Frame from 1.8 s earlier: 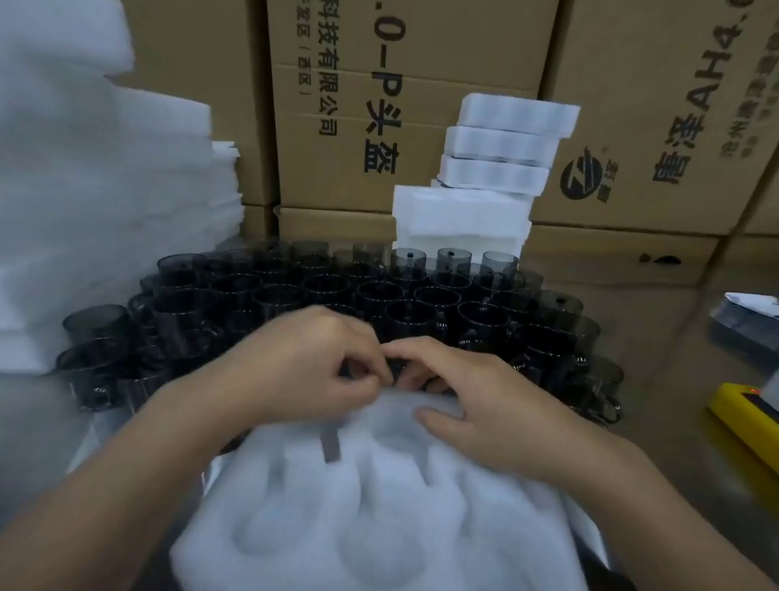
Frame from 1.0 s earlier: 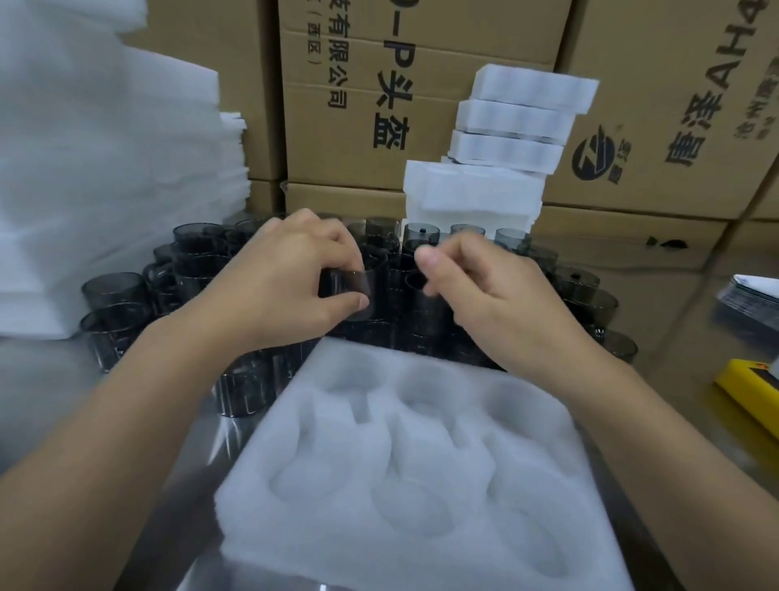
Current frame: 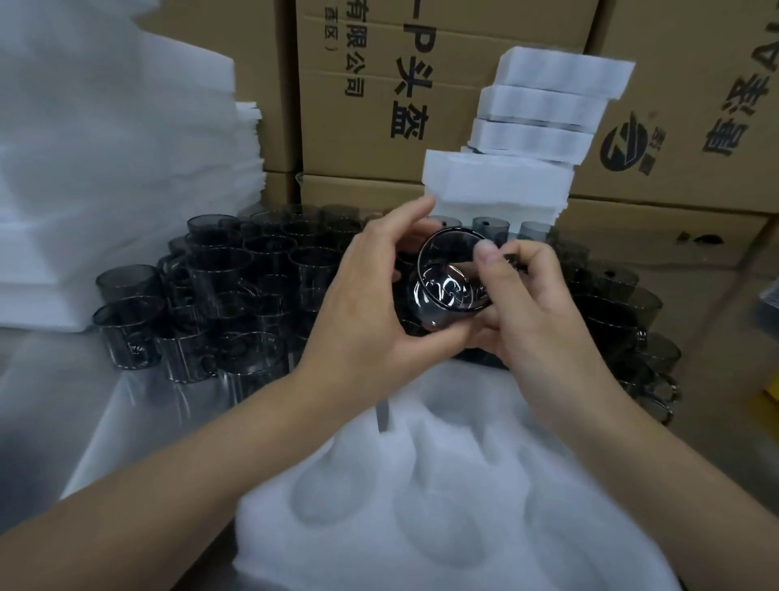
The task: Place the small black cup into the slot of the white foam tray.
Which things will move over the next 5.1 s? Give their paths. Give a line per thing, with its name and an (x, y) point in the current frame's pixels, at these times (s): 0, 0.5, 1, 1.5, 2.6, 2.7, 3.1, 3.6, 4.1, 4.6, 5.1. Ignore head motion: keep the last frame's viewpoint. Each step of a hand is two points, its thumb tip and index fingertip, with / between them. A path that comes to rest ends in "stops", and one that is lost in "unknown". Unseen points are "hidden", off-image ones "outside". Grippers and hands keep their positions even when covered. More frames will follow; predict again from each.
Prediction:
small black glass cup: (450, 278) (457, 279) (454, 265) (447, 258) (360, 354) (361, 354) (371, 357) (371, 358) (370, 366) (371, 375) (368, 378)
left hand: (485, 324)/(435, 197) (447, 323)/(448, 217) (450, 310)/(438, 228) (415, 259)/(435, 238) (354, 388)/(384, 322) (355, 385)/(387, 322) (357, 379)/(403, 318) (356, 394)/(408, 325) (365, 397)/(396, 337) (386, 377)/(408, 332) (382, 407)/(407, 352)
right hand: (476, 236)/(479, 251) (483, 260)/(488, 268) (481, 260)/(487, 254) (496, 249)/(482, 258) (417, 359)/(394, 319) (418, 358)/(396, 320) (424, 343)/(404, 325) (420, 349)/(400, 329) (408, 351)/(383, 327) (403, 361)/(378, 338) (399, 379)/(379, 373)

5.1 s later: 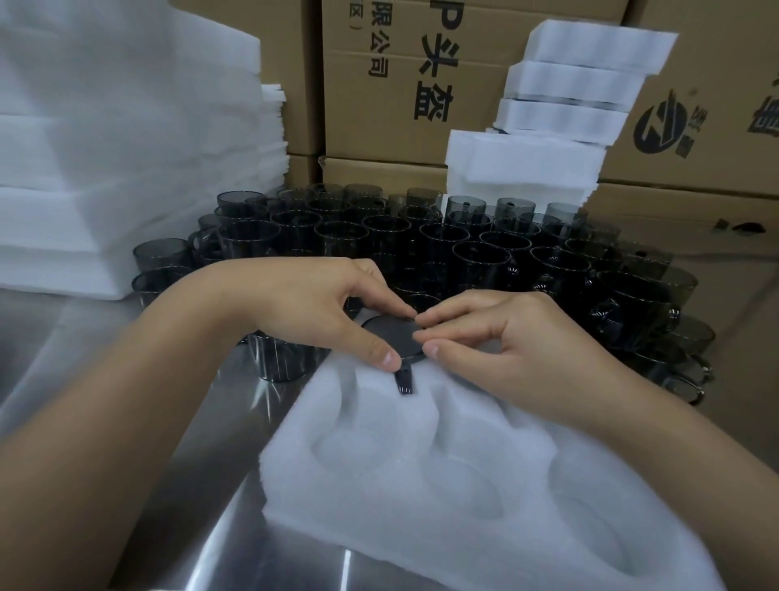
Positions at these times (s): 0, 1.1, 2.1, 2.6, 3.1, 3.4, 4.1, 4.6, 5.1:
small black glass cup: (393, 342) (419, 338) stops
small black glass cup: (481, 267) (485, 264) (481, 202) (491, 220) (509, 235) (522, 243) (511, 233) (508, 238) (532, 255)
left hand: (407, 369)/(430, 323) (476, 281)/(491, 249) (475, 246)/(473, 239) (478, 271)/(483, 250) (494, 281)/(482, 175) (496, 279)/(483, 184) (491, 276)/(468, 193) (495, 279)/(464, 213) (523, 313)/(514, 222)
right hand: (422, 347)/(404, 340) (468, 276)/(457, 328) (526, 226)/(524, 212) (508, 230)/(519, 214) (533, 223)/(528, 219) (546, 225)/(526, 215) (543, 215)/(522, 216) (545, 231)/(539, 219) (559, 212)/(556, 220)

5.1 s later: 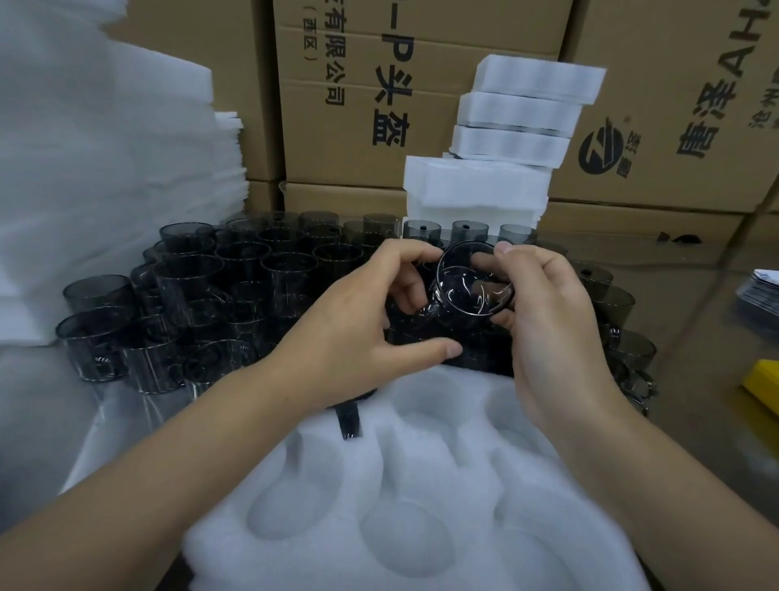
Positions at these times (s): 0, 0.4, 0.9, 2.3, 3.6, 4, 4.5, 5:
small black glass cup: (469, 286) (461, 309) (445, 362) (433, 392) (420, 394) stops
small black glass cup: (507, 293) (507, 293) (507, 293) (507, 293) (505, 301) (505, 304) (486, 224) (428, 274)
left hand: (465, 344)/(451, 254) (460, 341)/(461, 253) (458, 404)/(465, 318) (427, 410)/(462, 372) (436, 425)/(429, 360) (437, 424)/(430, 361) (455, 292)/(444, 250) (388, 250)/(419, 271)
right hand: (496, 241)/(495, 249) (463, 248)/(458, 267) (437, 279)/(424, 317) (463, 395)/(426, 377) (519, 291)/(509, 281) (503, 294)/(501, 300) (506, 238)/(501, 234) (413, 313)/(447, 218)

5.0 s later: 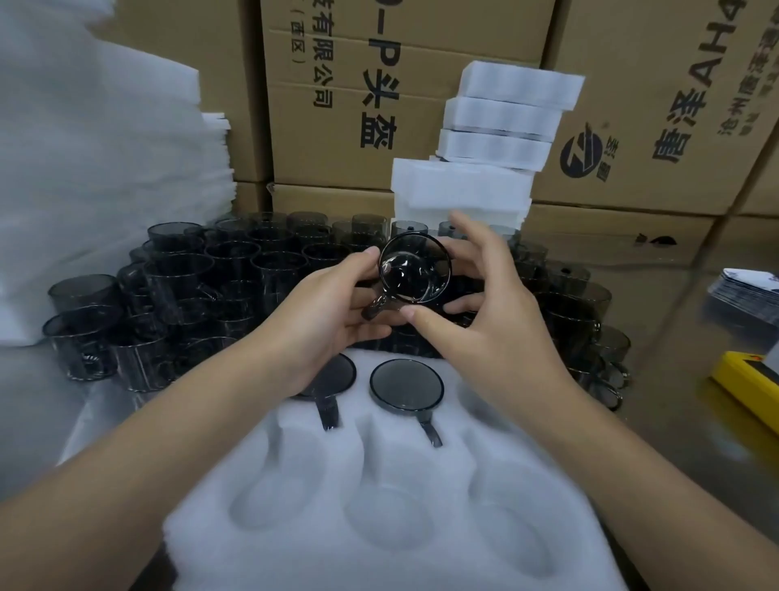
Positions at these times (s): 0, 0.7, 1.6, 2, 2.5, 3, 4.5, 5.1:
small black glass cup: (414, 271) (415, 280) (411, 285) (419, 284) (419, 274) (435, 279) (485, 413) (485, 413)
left hand: (376, 248)/(405, 268) (380, 255)/(405, 277) (377, 266)/(402, 280) (384, 264)/(412, 279) (396, 264)/(414, 273) (420, 263)/(427, 275) (458, 441)/(488, 408) (462, 437)/(483, 405)
right hand: (400, 308)/(432, 218) (394, 322)/(432, 223) (400, 326)/(422, 227) (411, 326)/(419, 228) (441, 296)/(435, 221) (424, 294)/(439, 231) (556, 248)/(551, 262) (534, 329)/(545, 315)

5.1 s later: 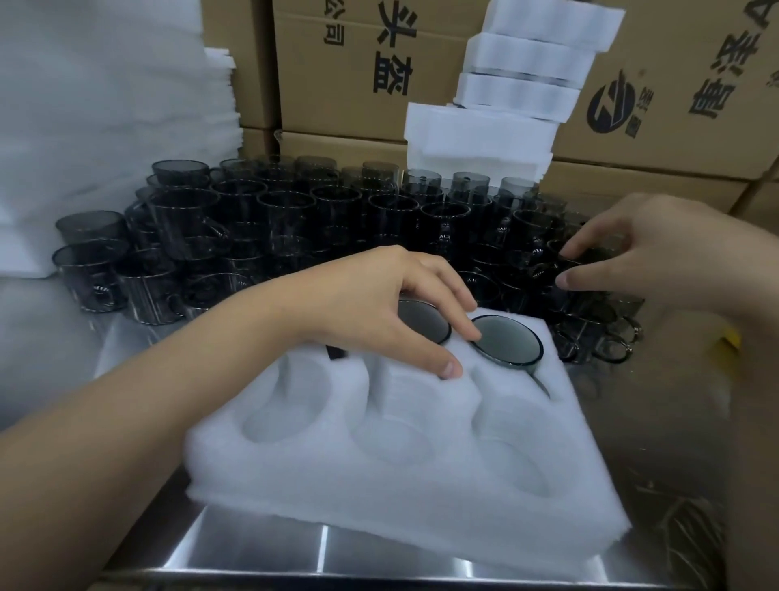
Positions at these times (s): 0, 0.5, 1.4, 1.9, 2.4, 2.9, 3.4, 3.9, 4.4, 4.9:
small black glass cup: (582, 273) (520, 209) (432, 211) (424, 218) (425, 220) (440, 223) (442, 211) (438, 202) (376, 248) (249, 358)
left hand: (467, 373)/(490, 344) (440, 237)/(463, 232) (395, 215)/(423, 201) (388, 222)/(428, 212) (388, 221)/(430, 214) (403, 221)/(431, 187) (409, 212)/(437, 199) (422, 222)/(427, 169) (411, 281)/(399, 195) (324, 396)/(226, 271)
right hand: (548, 275)/(560, 260) (514, 209)/(523, 205) (430, 254)/(457, 161) (428, 264)/(439, 171) (422, 266)/(434, 171) (435, 263)/(442, 180) (441, 256)/(451, 165) (416, 266)/(457, 140) (392, 297)/(414, 160) (403, 298)/(396, 179)

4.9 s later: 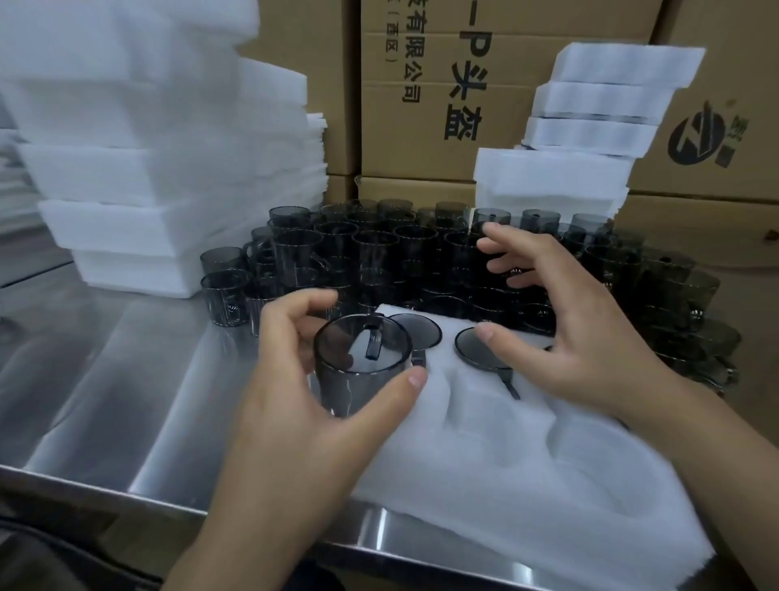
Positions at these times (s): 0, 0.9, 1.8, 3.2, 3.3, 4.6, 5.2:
white foam tray: (493, 433) (493, 433) (493, 433) (493, 433) (493, 433) (562, 438) (557, 439)
small black glass cup: (363, 363) (387, 378) (381, 395) (372, 396) stops
small black glass cup: hidden hidden hidden hidden hidden (531, 272) (522, 254)
left hand: (427, 394)/(355, 295) (446, 405)/(395, 361) (381, 421)/(399, 343) (451, 357)/(514, 332) (441, 354)/(495, 319) (502, 362)/(502, 324) (489, 249)/(482, 242)
right hand: (483, 323)/(479, 224) (442, 372)/(410, 327) (427, 426)/(382, 371) (606, 366)/(607, 368) (608, 365)/(610, 367) (553, 275)/(556, 272) (544, 262)/(547, 254)

